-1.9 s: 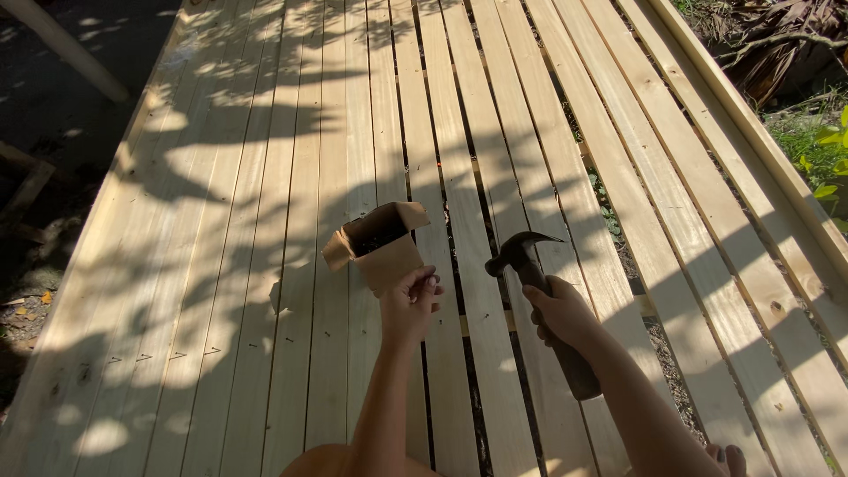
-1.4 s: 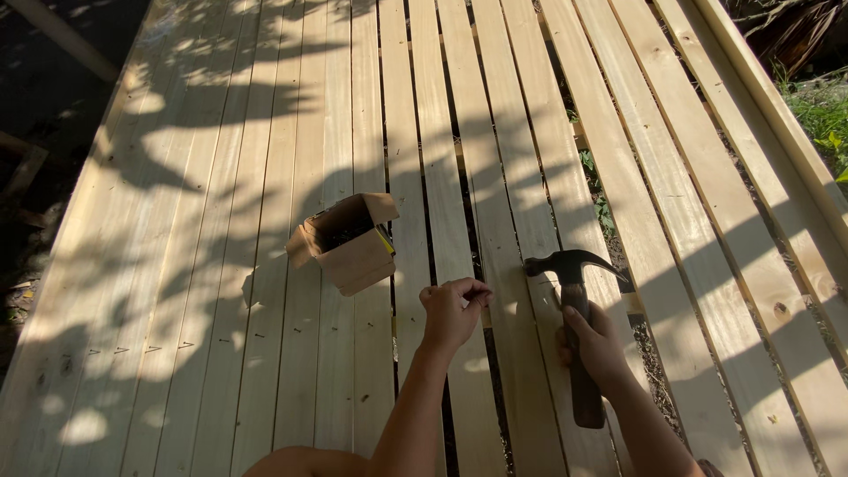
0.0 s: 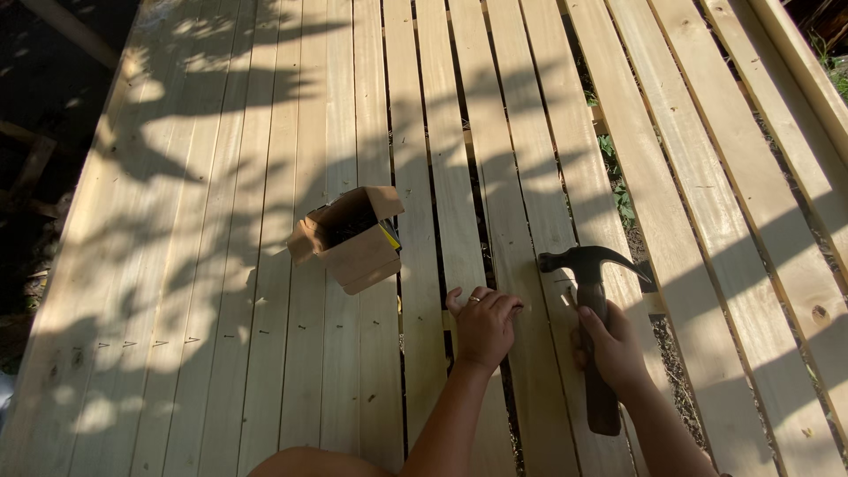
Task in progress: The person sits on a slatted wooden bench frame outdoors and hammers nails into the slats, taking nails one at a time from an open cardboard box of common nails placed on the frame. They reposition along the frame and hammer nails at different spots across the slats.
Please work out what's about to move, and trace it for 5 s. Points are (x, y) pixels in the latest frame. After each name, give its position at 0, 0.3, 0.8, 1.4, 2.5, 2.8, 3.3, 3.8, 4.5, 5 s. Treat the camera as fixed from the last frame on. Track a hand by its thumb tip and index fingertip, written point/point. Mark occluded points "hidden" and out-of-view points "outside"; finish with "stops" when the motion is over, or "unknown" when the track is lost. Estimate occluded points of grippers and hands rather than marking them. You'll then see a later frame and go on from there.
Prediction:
claw hammer: (591, 294) (598, 297) (599, 289) (599, 283) (603, 329) (601, 322) (528, 261) (439, 236) (485, 244) (524, 252)
small metal nail: hidden hidden hidden hidden hidden hidden hidden hidden (351, 186) (443, 254)
left hand: (513, 304)/(519, 310) (528, 312)/(529, 312) (529, 310)/(530, 311) (525, 308)/(523, 309) (527, 334)/(504, 296) (530, 343)/(504, 301) (424, 247)/(424, 233) (371, 226)/(375, 219) (362, 213)/(361, 209) (439, 262)/(430, 266)
right hand: (585, 309)/(580, 313) (592, 311)/(588, 315) (587, 302)/(586, 298) (592, 305)/(599, 311) (590, 353)/(606, 328) (585, 349)/(601, 324) (516, 275)/(521, 291) (426, 254)/(437, 274) (472, 265)/(476, 277) (499, 276)/(506, 284)

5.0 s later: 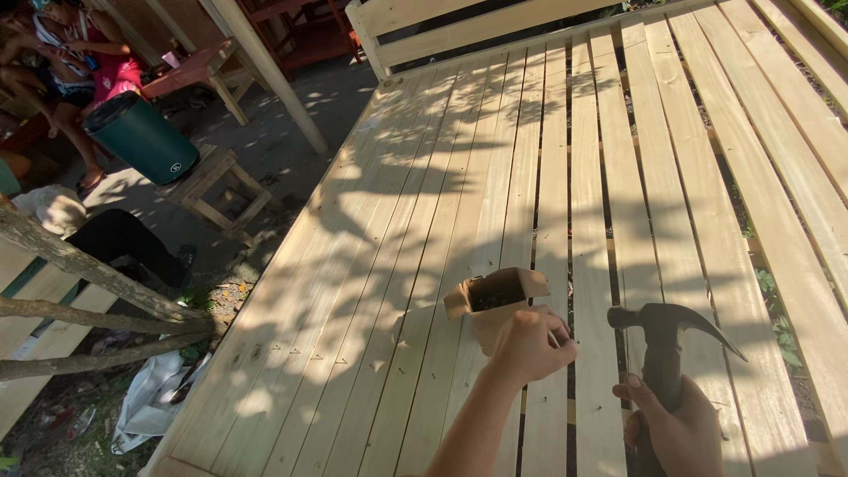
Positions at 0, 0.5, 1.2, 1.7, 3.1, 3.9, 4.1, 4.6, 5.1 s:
claw hammer: (661, 360) (787, 394) (817, 415) (754, 457) (813, 460) (813, 460) (811, 461) outside outside
small metal nail: (574, 342) (706, 420) (744, 441) (613, 387) (688, 423) (700, 429) (699, 435) (709, 434) (713, 433)
left hand: (569, 349)/(560, 350) (699, 427)/(690, 424) (741, 451)/(731, 444) (614, 388)/(615, 385) (687, 421)/(682, 421) (697, 428)/(693, 429) (698, 432)/(694, 430) (707, 432)/(702, 432) (715, 428)/(708, 428)
right hand: (631, 377)/(637, 389) (725, 411)/(746, 402) (750, 427)/(772, 418) (737, 466)/outside (777, 473)/outside (777, 473)/outside (775, 470)/outside outside outside

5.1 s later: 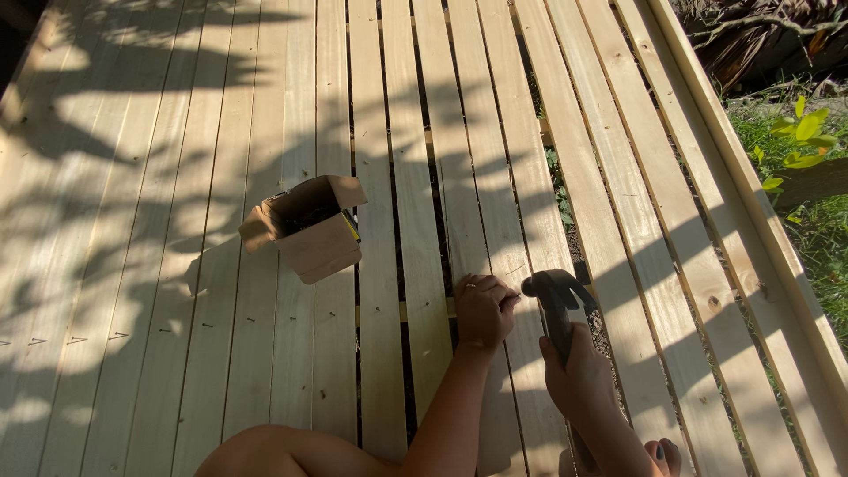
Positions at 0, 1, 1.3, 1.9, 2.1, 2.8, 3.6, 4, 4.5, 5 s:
claw hammer: (558, 318) (555, 319) (546, 279) (426, 243) (455, 262) (602, 285) (606, 327) (608, 326) (608, 326) (596, 319)
small metal nail: hidden hidden hidden hidden hidden (450, 227) (535, 291) (539, 291) (542, 294) (549, 296)
left hand: (519, 293)/(514, 294) (521, 333)/(497, 275) (457, 269)/(451, 246) (318, 215)/(325, 211) (312, 217)/(320, 213) (448, 233)/(450, 224) (537, 288)/(530, 290) (542, 289)/(535, 290) (544, 289)/(534, 293) (550, 295)/(539, 296)
right hand: (543, 338)/(563, 328) (540, 341)/(561, 329) (525, 300)/(545, 297) (412, 267)/(425, 276) (441, 286)/(451, 296) (580, 301)/(584, 310) (585, 337)/(594, 341) (587, 338)/(593, 345) (587, 338)/(593, 347) (582, 341)/(598, 338)

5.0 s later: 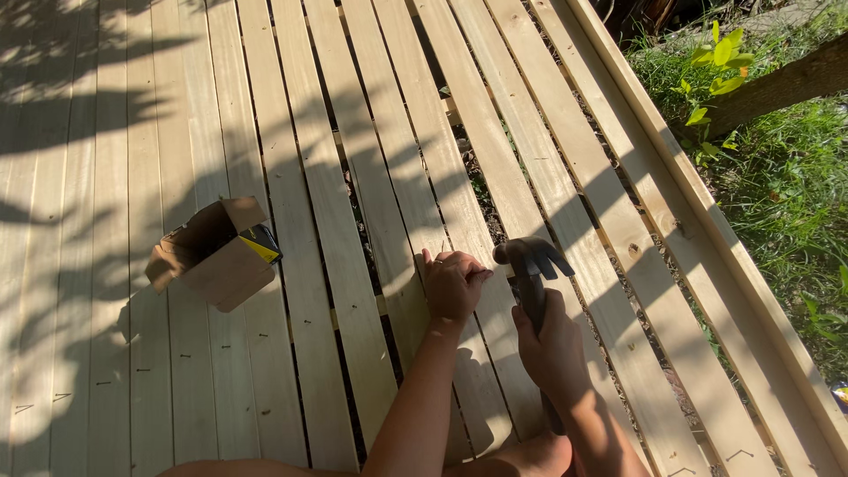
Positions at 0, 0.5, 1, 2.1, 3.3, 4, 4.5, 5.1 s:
claw hammer: (530, 286) (539, 277) (516, 268) (478, 116) (705, 141) outside outside (790, 187)
open cardboard box of nails: (217, 252) (217, 252) (217, 252) (220, 245) (586, 119) (598, 108) stops
small metal nail: hidden hidden hidden hidden hidden hidden (807, 210) (702, 204)
left hand: (490, 270)/(480, 273) (497, 288)/(474, 244) (488, 305)/(466, 250) (235, 252)/(226, 225) (596, 156)/(581, 158) (550, 139)/(551, 144) (788, 212)/(786, 222) (677, 207)/(695, 205)
right hand: (518, 311)/(535, 304) (521, 305)/(541, 295) (507, 297)/(528, 290) (458, 133)/(471, 155) (684, 163)/(686, 169) (820, 174)/(822, 173) (812, 224)/outside (749, 212)/(778, 196)

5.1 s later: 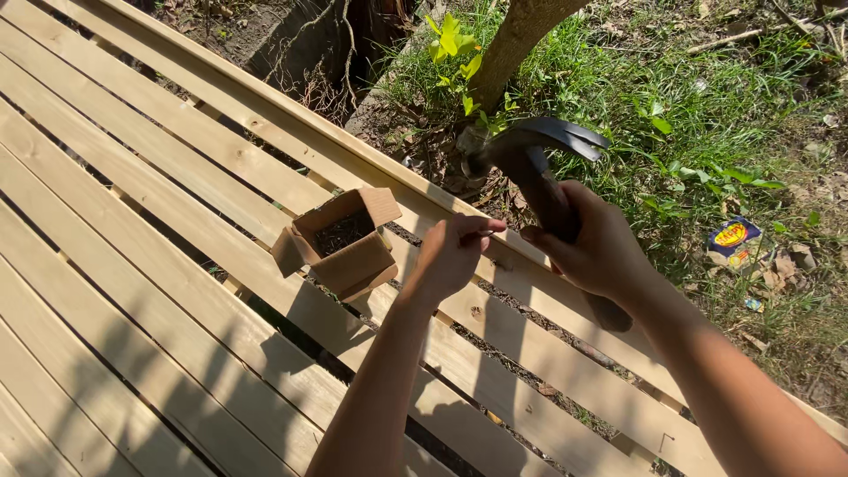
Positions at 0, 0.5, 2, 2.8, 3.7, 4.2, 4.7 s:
claw hammer: (543, 196) (559, 239) (545, 250) (544, 275) (508, 359) (483, 366) (483, 366)
small metal nail: (501, 229) (480, 253) (478, 250) (486, 257) stops
left hand: (487, 239)/(499, 225) (480, 255)/(479, 240) (475, 255)/(470, 239) (483, 259)/(468, 242) (445, 246)/(446, 231) (455, 248)/(481, 195) (445, 267)/(487, 209)
right hand: (529, 238)/(542, 205) (541, 267)/(554, 258) (533, 285)/(552, 275) (536, 300)/(550, 279) (519, 382)/(514, 349) (492, 296)/(516, 223) (498, 296)/(513, 233)

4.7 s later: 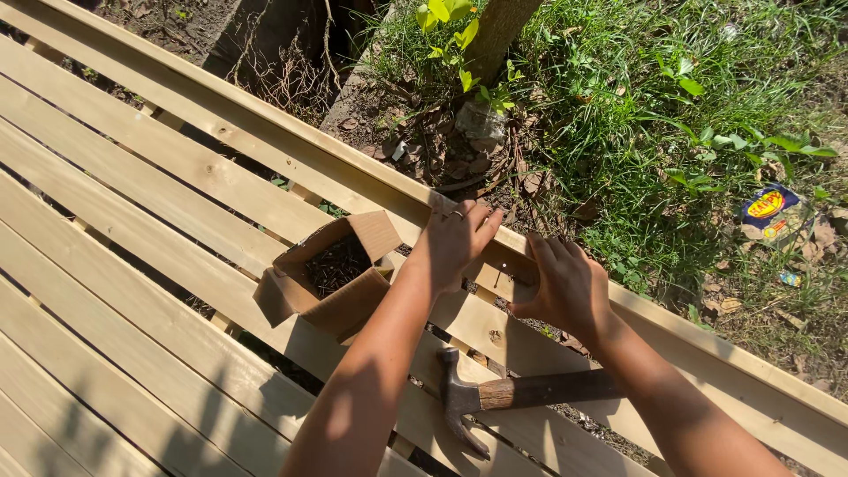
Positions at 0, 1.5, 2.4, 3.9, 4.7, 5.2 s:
claw hammer: (506, 394) (505, 394) (592, 292) (556, 262) (548, 223) (507, 254)
left hand: (454, 274)/(497, 207) (497, 228)/(493, 215) (500, 225)/(495, 215) (342, 249)/(343, 235) (339, 224)/(343, 219) (480, 315)/(474, 310)
right hand: (515, 305)/(529, 236) (520, 418)/(514, 371) (584, 320)/(586, 312) (551, 285)/(568, 283) (551, 242)/(550, 258) (491, 303)/(502, 279)

